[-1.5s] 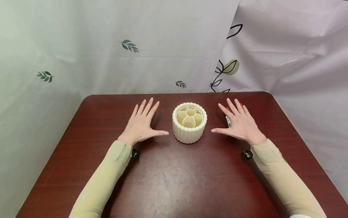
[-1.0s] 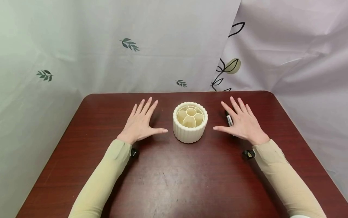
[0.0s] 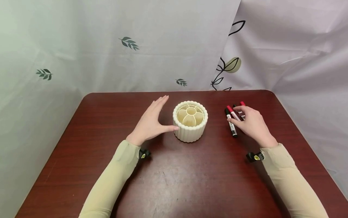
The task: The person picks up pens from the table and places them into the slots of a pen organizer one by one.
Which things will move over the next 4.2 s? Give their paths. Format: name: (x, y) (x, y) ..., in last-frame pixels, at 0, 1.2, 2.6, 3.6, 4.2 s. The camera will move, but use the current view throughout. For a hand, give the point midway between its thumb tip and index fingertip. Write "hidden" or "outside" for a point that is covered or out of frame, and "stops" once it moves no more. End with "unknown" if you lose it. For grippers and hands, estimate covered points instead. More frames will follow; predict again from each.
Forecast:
black-capped marker: (231, 123) (233, 109) (211, 110) (202, 116) (202, 116)
left hand: (171, 111) (186, 114) stops
right hand: (230, 114) (236, 112) (215, 104) (218, 104) (236, 103)

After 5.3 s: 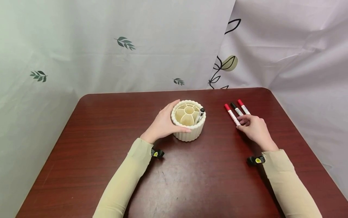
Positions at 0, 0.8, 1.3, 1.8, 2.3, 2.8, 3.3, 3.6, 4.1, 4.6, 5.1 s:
black-capped marker: (200, 114) (201, 114) (204, 110) (200, 106) (195, 102) (194, 101) (194, 101) (194, 101) (194, 101) (186, 103) (185, 105)
red-capped marker: (234, 117) (236, 106) (236, 103) (233, 103) (228, 106) (220, 105) (212, 104) (208, 106) (205, 107) (198, 102) (195, 100)
left hand: (182, 114) (179, 115) (190, 115) (183, 116) (176, 121) (185, 114) (189, 115) (189, 115) (188, 115) (181, 119) (181, 116)
right hand: (237, 124) (244, 110) (250, 101) (248, 98) (241, 100) (229, 96) (214, 96) (208, 99) (203, 102) (213, 101) (233, 104)

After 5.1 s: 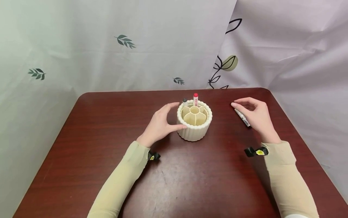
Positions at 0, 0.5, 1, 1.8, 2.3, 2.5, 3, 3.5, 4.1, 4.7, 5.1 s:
black-capped marker: (243, 117) (243, 117) (243, 117) (238, 114) (237, 114) (237, 113) (242, 107) (241, 99) (238, 102) (230, 94) (224, 94)
left hand: (181, 115) (187, 113) (191, 114) (191, 114) unknown
right hand: (234, 103) (245, 106) (244, 113) (240, 120) (241, 119) (242, 118) (247, 110) (247, 105) (248, 100) (241, 89) (231, 86)

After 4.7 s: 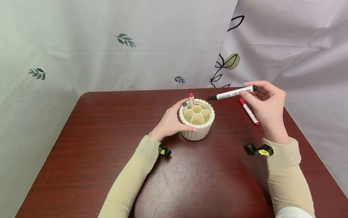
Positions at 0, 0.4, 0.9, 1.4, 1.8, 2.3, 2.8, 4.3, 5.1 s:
black-capped marker: (185, 107) (185, 107) (185, 107) (185, 107) (185, 107) (185, 107) (187, 115) (190, 118) (190, 118)
red-capped marker: (192, 99) (192, 99) (192, 99) (192, 99) (192, 99) (192, 99) (185, 105) (184, 108) (184, 108)
black-capped marker: (232, 93) (226, 94) (214, 98) (210, 101) (207, 102) (206, 103) (196, 99) (192, 100) (192, 100)
left hand: (192, 113) (192, 114) (192, 113) (192, 113) (192, 113) (192, 113) (184, 118) (189, 114) (189, 114)
right hand: (244, 88) (233, 85) (217, 90) (209, 98) (206, 101) (210, 98) (229, 98) (252, 111) (253, 110)

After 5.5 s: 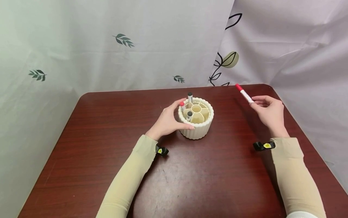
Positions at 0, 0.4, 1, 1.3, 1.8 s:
red-capped marker: (246, 97) (241, 100) (235, 94) (228, 91) (216, 95)
right hand: (251, 100) (247, 99) (243, 89) (235, 84) (219, 89)

